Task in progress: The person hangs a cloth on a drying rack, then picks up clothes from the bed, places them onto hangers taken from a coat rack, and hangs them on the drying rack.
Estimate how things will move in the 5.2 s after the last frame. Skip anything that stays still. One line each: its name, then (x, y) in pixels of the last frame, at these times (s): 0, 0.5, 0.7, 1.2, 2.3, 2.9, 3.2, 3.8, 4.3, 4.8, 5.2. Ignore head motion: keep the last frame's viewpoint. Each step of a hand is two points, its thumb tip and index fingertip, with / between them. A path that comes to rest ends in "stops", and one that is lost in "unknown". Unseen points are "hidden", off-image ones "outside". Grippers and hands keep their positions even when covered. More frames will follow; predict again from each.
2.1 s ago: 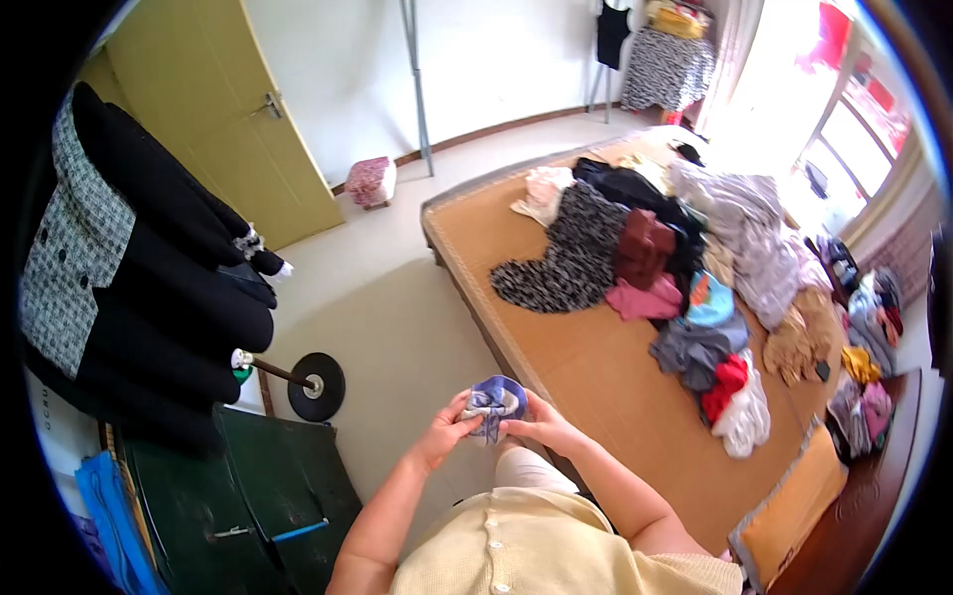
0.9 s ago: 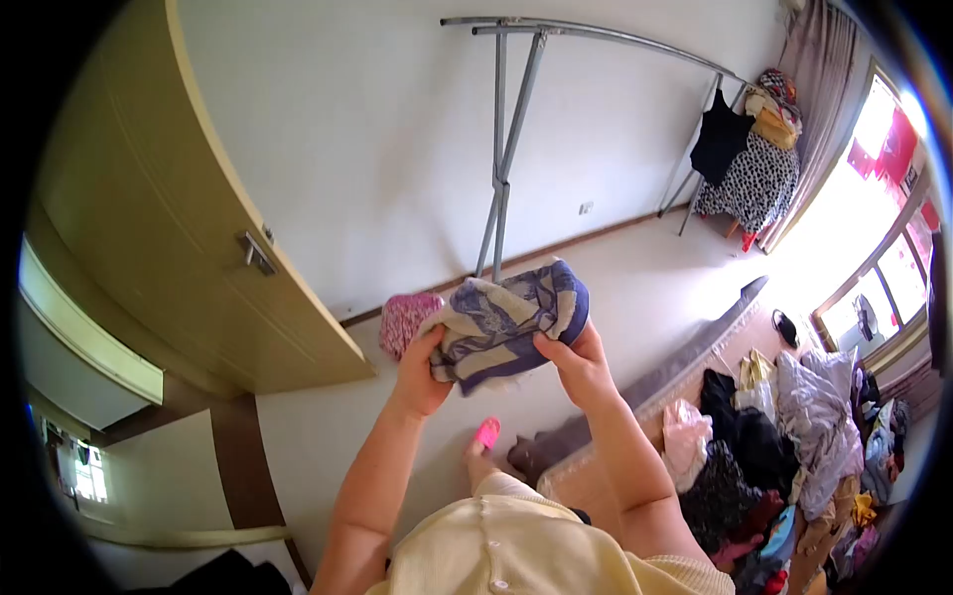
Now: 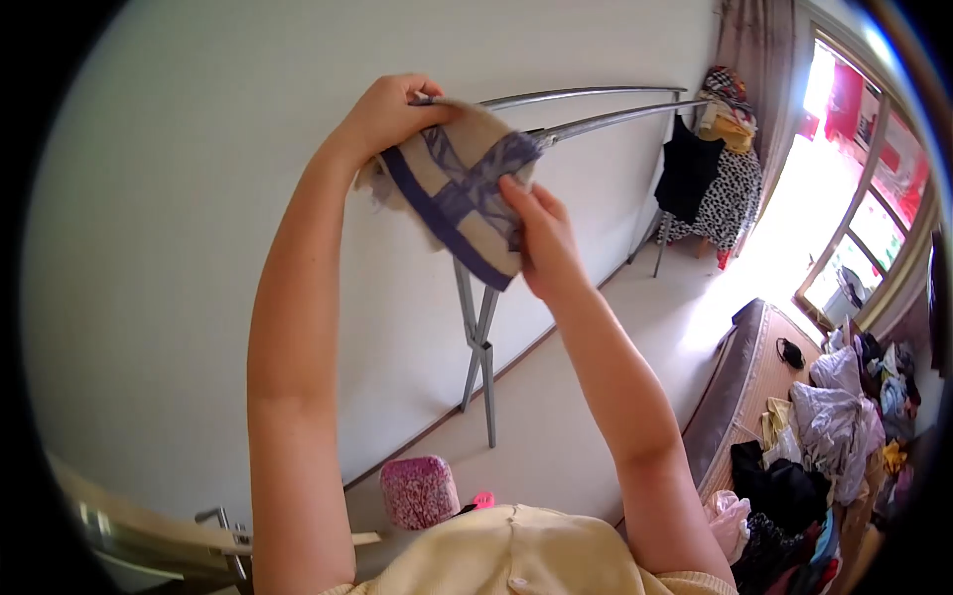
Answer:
blue and cream patterned cloth: (459, 186) (465, 217) (396, 215) (396, 215) hidden hidden hidden hidden hidden hidden hidden
black and white floral blouse: (764, 547) (764, 547) (764, 547) (764, 547) (764, 547) (758, 546) (723, 573) (740, 549) (751, 556) (785, 585) outside
left hand: (458, 110)/(440, 114) (480, 172)/(470, 152) (532, 182)/(542, 152) (634, 471)/(639, 464) (729, 488)/(728, 491) (763, 506)/(756, 521) (733, 540)/(729, 544) (784, 483)/(778, 492) (781, 489)/(775, 491) unknown
right hand: (508, 179)/(493, 185) (474, 243)/(466, 248) (515, 302)/(506, 302) (697, 471)/(691, 468) (770, 539)/(772, 544) (773, 559)/(773, 549) (695, 570)/(691, 566) (735, 556)/(729, 562) (773, 573)/(769, 575) unknown

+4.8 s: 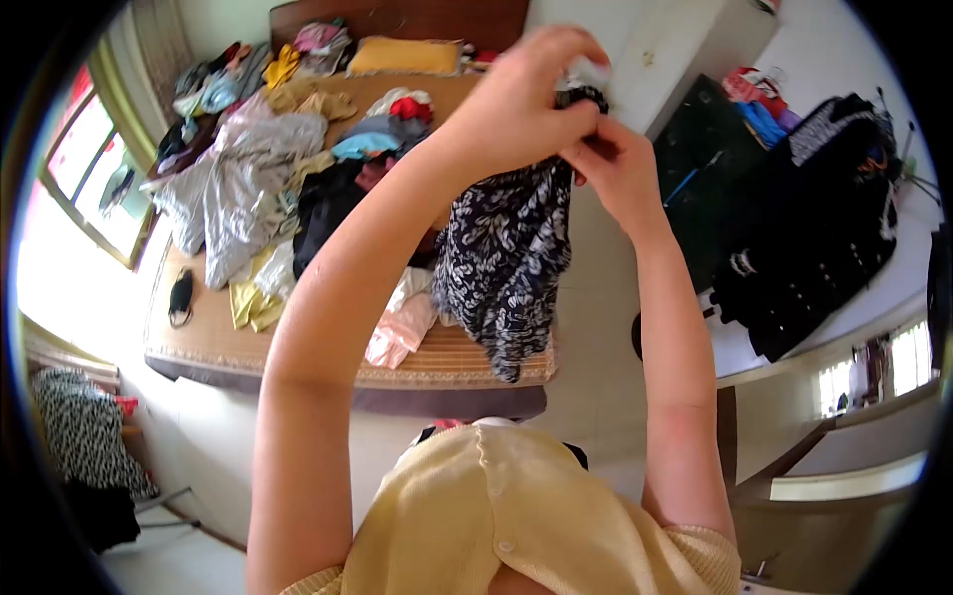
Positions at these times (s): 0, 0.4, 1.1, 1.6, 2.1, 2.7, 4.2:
black and white floral blouse: (506, 253) (557, 234) (654, 242) (662, 255) (693, 265) (713, 305) (762, 187)
left hand: (586, 94)/(598, 61) (628, 152)/(616, 133) (702, 123)/(696, 119) (734, 138)/(722, 129) (787, 157)/(779, 140) (815, 217)/(819, 214) (867, 175)/(869, 167)
right hand: (559, 140)/(566, 139) (717, 136)/(720, 120) (835, 259)/(828, 251) (834, 269)/(829, 269) (857, 296)/(860, 288) (845, 273)/(840, 262) (897, 235)/(897, 228)

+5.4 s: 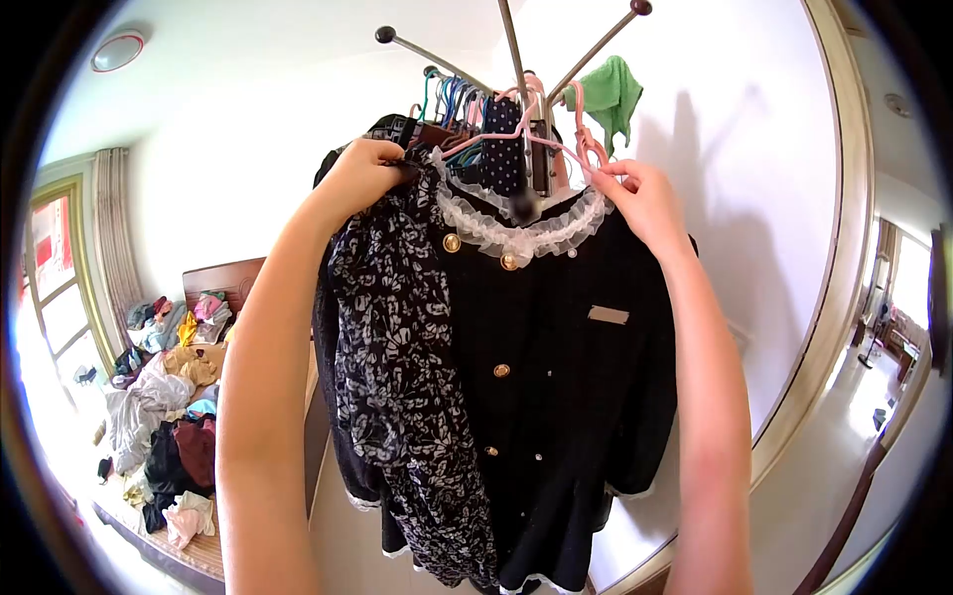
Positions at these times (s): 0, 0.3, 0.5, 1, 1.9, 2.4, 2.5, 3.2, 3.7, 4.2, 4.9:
black and white floral blouse: (405, 364) (409, 364) (412, 360) (406, 359) (408, 329) (395, 340) (380, 343) hidden outside (782, 78) (737, 219)
black lace-collared jacket on pink hanger: (529, 379) (533, 370) (531, 362) (524, 369) (577, 309) (584, 294) (576, 273) (502, 119) (410, 197) (445, 136) (525, 37)
left hand: (412, 173)/(409, 171) (423, 188)/(416, 191) (423, 186)/(421, 186) (413, 171)/(421, 170) (430, 48)/(428, 55) (347, 98)/(351, 90) (293, 121)/(300, 107) unknown
right hand: (597, 178)/(604, 179) (577, 191)/(590, 178) (562, 210)/(557, 173) (557, 179)/(569, 164) (679, 50)/(673, 52) (651, 45)/(632, 39) (623, 32)/(604, 24) outside outside outside outside

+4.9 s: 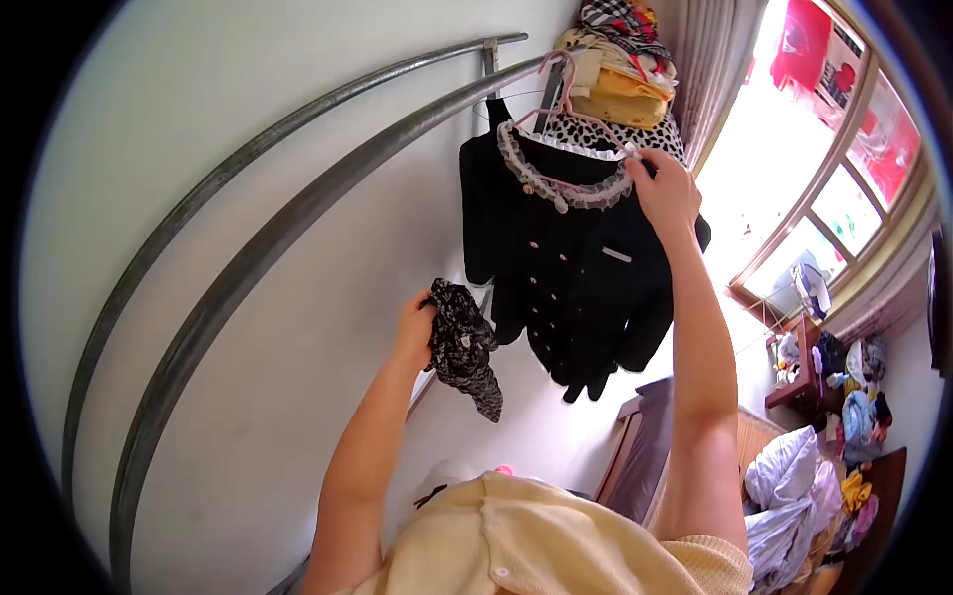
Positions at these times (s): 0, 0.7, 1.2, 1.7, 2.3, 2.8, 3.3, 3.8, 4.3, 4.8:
black and white floral blouse: (463, 345) (460, 364) (477, 337) (482, 282) (397, 285) (406, 268) (378, 263) (442, 265) (587, 361) hidden
black lace-collared jacket on pink hanger: (573, 256) (552, 257) stops
left hand: (438, 309)/(447, 292) (448, 312)/(459, 297) (474, 293)/(482, 283) (453, 203)/(442, 184) (319, 144)/(307, 80) (343, 138)/(317, 70) (306, 134)/(274, 88) (393, 152)/(385, 123) (583, 302)/(619, 277) unknown
right hand: (633, 159)/(642, 155) (614, 151)/(620, 146) (608, 151)/(618, 132) (587, 77)/(579, 50) (532, 84)/(525, 61) (567, 90)/(554, 59) (543, 90)/(533, 57) (621, 102)/(617, 74) (628, 363)/(630, 331) unknown

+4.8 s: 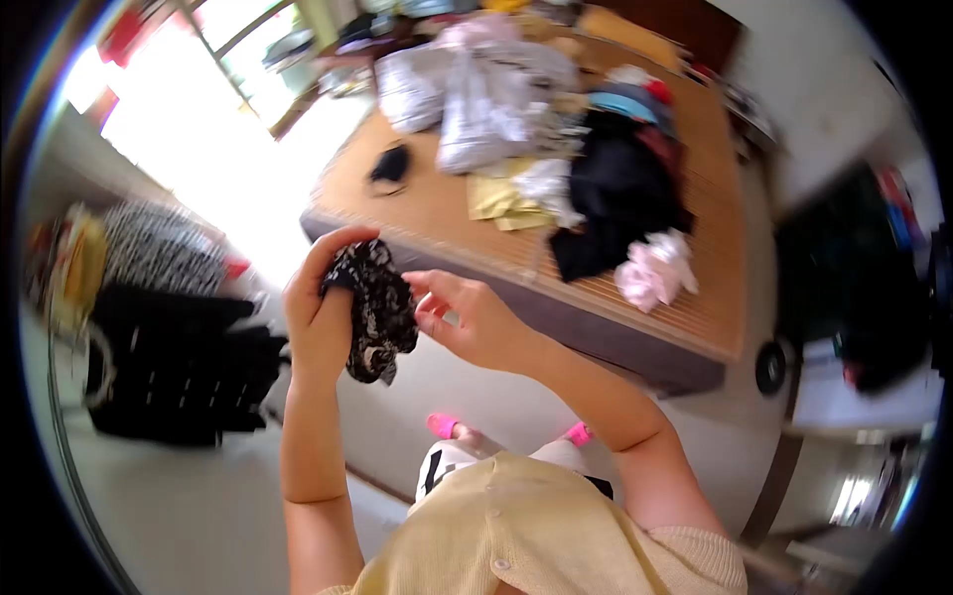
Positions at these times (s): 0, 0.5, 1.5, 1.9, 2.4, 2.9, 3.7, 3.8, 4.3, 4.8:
black and white floral blouse: (375, 309) (904, 382) hidden hidden hidden hidden (918, 263) (914, 268) (921, 248) (917, 275)
right hand: (420, 319)/(404, 277) (884, 387)/(892, 369) unknown

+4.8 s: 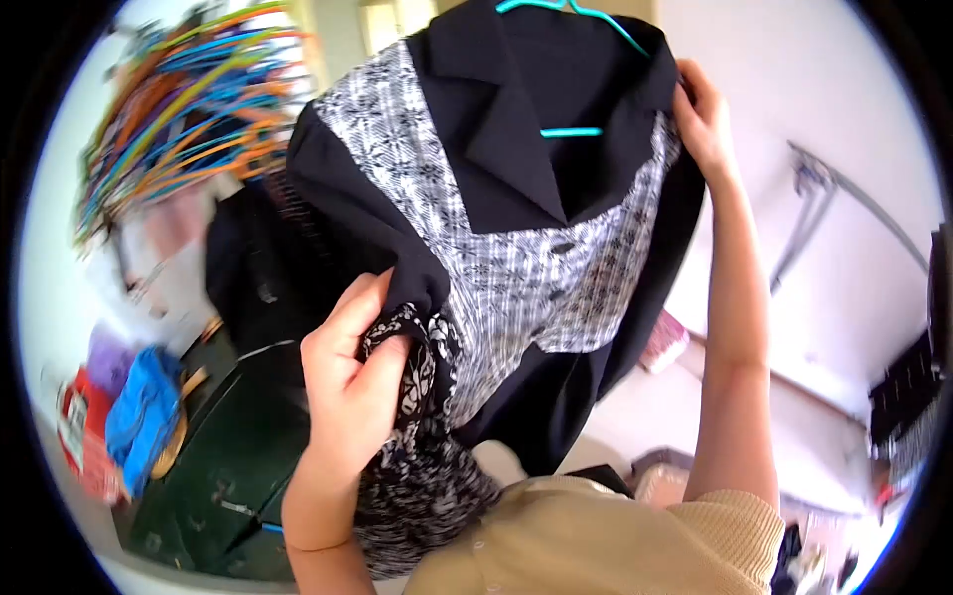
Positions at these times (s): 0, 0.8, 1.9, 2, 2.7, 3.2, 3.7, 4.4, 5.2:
black and white floral blouse: (417, 461) (260, 447) (346, 380) (359, 385) (240, 464) (197, 553) (168, 577) hidden hidden
black and grey checked top on teal hanger: (514, 260) (459, 365) (260, 425) (256, 434) (217, 533) (240, 584) hidden hidden hidden
left hand: (398, 338)/(411, 277) (270, 280)/(309, 240) (379, 228)/(405, 216) (391, 228)/(413, 217) (229, 391)/(236, 390) (165, 479)/(169, 481) (137, 494)/(137, 495) unknown

